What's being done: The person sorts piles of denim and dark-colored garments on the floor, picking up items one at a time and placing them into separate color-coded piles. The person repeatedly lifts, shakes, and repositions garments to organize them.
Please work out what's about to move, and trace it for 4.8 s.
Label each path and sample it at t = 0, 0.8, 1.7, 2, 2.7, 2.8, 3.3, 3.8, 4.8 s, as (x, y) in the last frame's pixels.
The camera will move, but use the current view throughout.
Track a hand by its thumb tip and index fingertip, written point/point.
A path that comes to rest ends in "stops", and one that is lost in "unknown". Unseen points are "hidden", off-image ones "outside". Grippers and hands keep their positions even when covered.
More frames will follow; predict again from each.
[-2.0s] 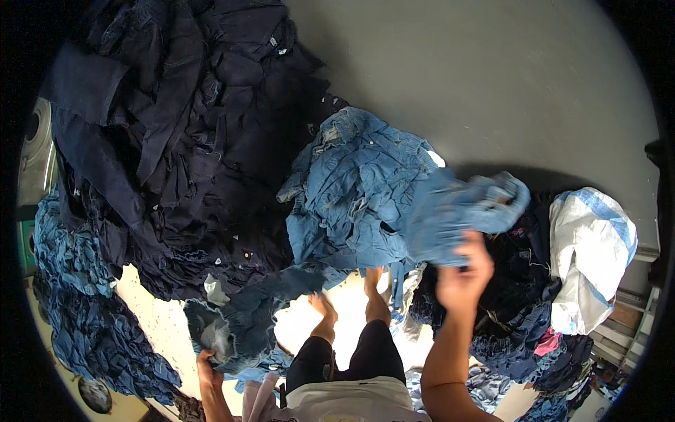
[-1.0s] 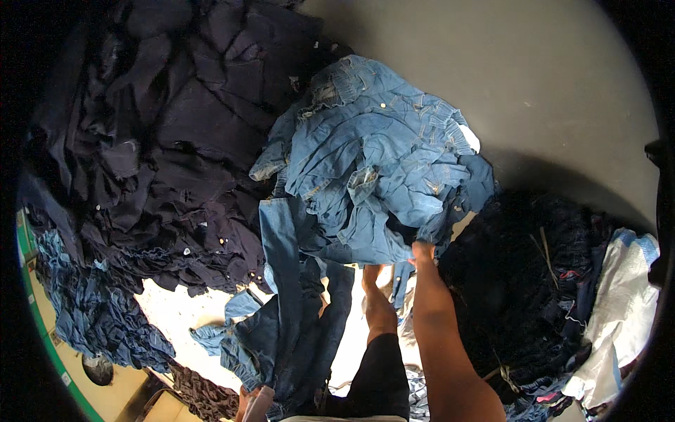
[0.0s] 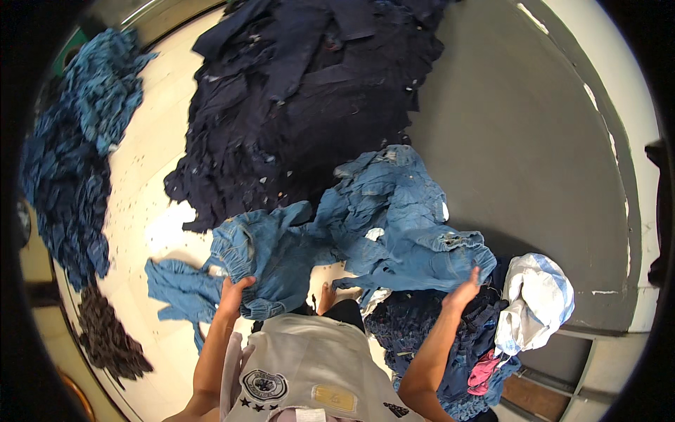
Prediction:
bunch of blue jeans: (266, 258) (280, 285) (139, 260) (135, 278) (183, 284) stops
blue denim jeans: (427, 258) (265, 315) hidden hidden hidden hidden hidden hidden hidden
left hand: (252, 280)/(248, 272) (237, 345)/(228, 333) (88, 344)/(83, 340) (106, 358)/(97, 352) (225, 378)/(226, 378) (211, 363)/(212, 362) (220, 314)/(222, 313) (240, 296)/(242, 295) (271, 249)/(268, 252)
right hand: (476, 265)/(473, 261) (264, 335)/(277, 320) (96, 339)/(94, 318) (114, 355)/(110, 332) (369, 335)/(366, 333) (350, 343)/(348, 340) (347, 364)/(344, 364) (373, 315)/(372, 313) (383, 294)/(381, 294)

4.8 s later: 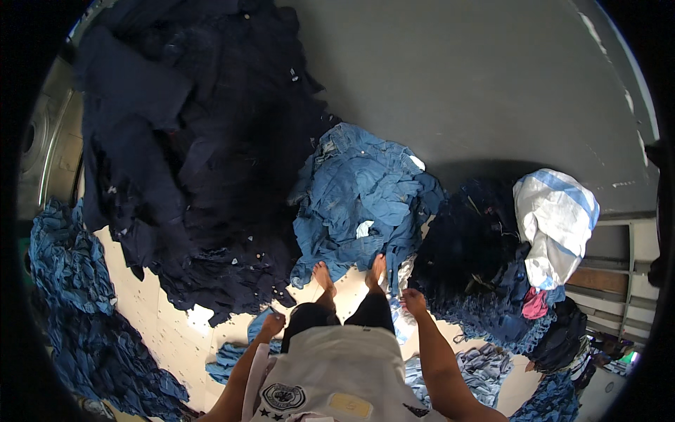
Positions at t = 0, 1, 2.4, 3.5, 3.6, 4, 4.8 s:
bunch of blue jeans with white pocket: (350, 243) (370, 248) (380, 232) (400, 243) (400, 266) (390, 277) (395, 249)
left hand: (283, 316)/(283, 319) (378, 280)/(384, 273) (390, 261)/(382, 262) (416, 232)/(416, 230) (404, 197)/(403, 193) (400, 160)/(398, 155) (434, 288)/(428, 285)
right hand: (402, 293)/(401, 292) (406, 265)/(399, 267) (389, 243)/(392, 246) (416, 263)/(421, 261) (414, 279)/(418, 280) (405, 292)/(409, 294) (424, 278)/(432, 267)

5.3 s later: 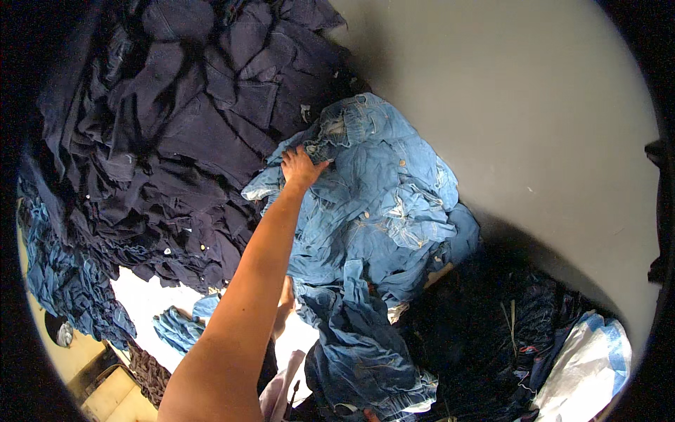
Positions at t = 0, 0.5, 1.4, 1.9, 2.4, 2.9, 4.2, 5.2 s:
bunch of blue jeans with white pocket: (364, 359) (381, 347) (412, 321) (297, 327) (183, 335) (193, 339) stops
blue elastic-waist jeans: (327, 169) (353, 314) outside outside hidden hidden hidden hidden
left hand: (321, 162)/(298, 145) (317, 352)/(307, 337) outside outside outside outside/(207, 421) (220, 364)/(223, 358) (353, 321)/(333, 324)
right hand: (368, 410)/(366, 410) (362, 405)/(379, 393) outside outside outside (223, 408)/(221, 395) (364, 400)/(363, 397) (376, 302)/(366, 297)

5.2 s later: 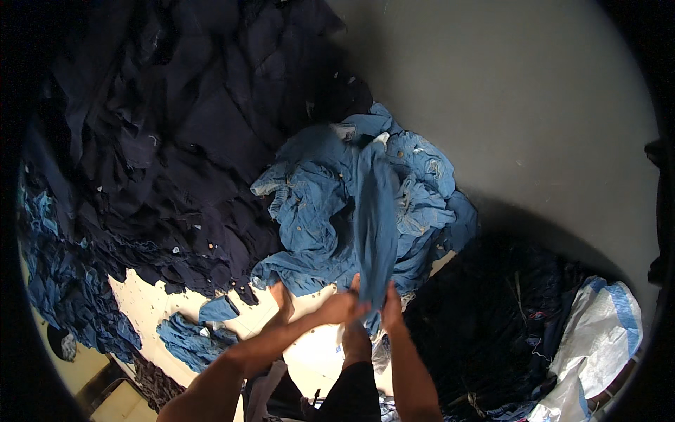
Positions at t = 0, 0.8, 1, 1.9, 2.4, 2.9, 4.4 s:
bunch of blue jeans: (374, 222) (375, 298) (364, 328) (467, 334) (392, 354) (383, 302) (343, 311)
left hand: (365, 304)/(346, 309) (358, 347)/(355, 336) (352, 392)/(333, 383) (307, 211)/(300, 208) (352, 245)/(339, 238) (368, 381)/(374, 362) (361, 403)/(361, 395)
right hand: (386, 284)/(376, 281) (420, 309)/(398, 301) (396, 323)/(386, 326) (447, 408)/(452, 404) (394, 407)/(400, 398) (407, 345)/(402, 336) (375, 374)/(378, 362)

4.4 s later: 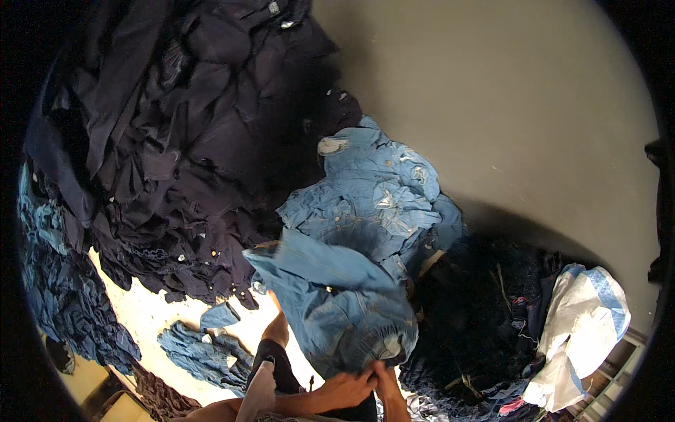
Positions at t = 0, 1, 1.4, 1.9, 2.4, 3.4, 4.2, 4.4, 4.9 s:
bunch of blue jeans: (343, 306) (356, 346) (379, 311) (393, 294) (284, 308) (192, 346) stops
blue denim jeans: (401, 216) (440, 235) (331, 315) outside outside hidden hidden hidden hidden
left hand: (366, 387)/(365, 380) (392, 258)/(386, 267) (279, 307)/(276, 323) (190, 419)/(183, 408) outside outside (216, 400)/(220, 398) (208, 384)/(210, 379) (221, 347)/(219, 344)
right hand: (376, 361)/(377, 352) (375, 367)/(382, 363) (407, 367)/(412, 359) (373, 403)/(391, 387) outside/(267, 418) outside (337, 409)/(338, 402) (350, 413)/(353, 404) (341, 389)/(345, 384)

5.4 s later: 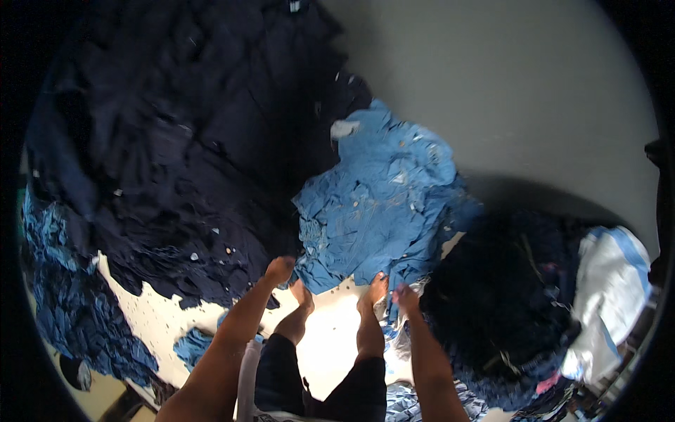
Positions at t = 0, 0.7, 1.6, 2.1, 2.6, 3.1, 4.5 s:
bunch of blue jeans: (385, 227) (369, 224) (358, 289) (377, 333) (387, 330) (385, 309) (384, 328)
blue denim jeans: hidden hidden (336, 205) (336, 205) (336, 205) (336, 205) (348, 245)
left hand: (294, 264)/(294, 263) (319, 239)/(308, 236) (367, 374)/(371, 350) (359, 207)/(347, 191) (366, 313)/(363, 309) (400, 397)/(397, 391) (293, 293)/(288, 289)
right hand: (395, 290)/(400, 287) (409, 214)/(415, 208) (378, 339)/(381, 324) (385, 388)/(390, 384) (395, 360)/(397, 356) (394, 364)/(399, 346) (385, 358)/(406, 356)

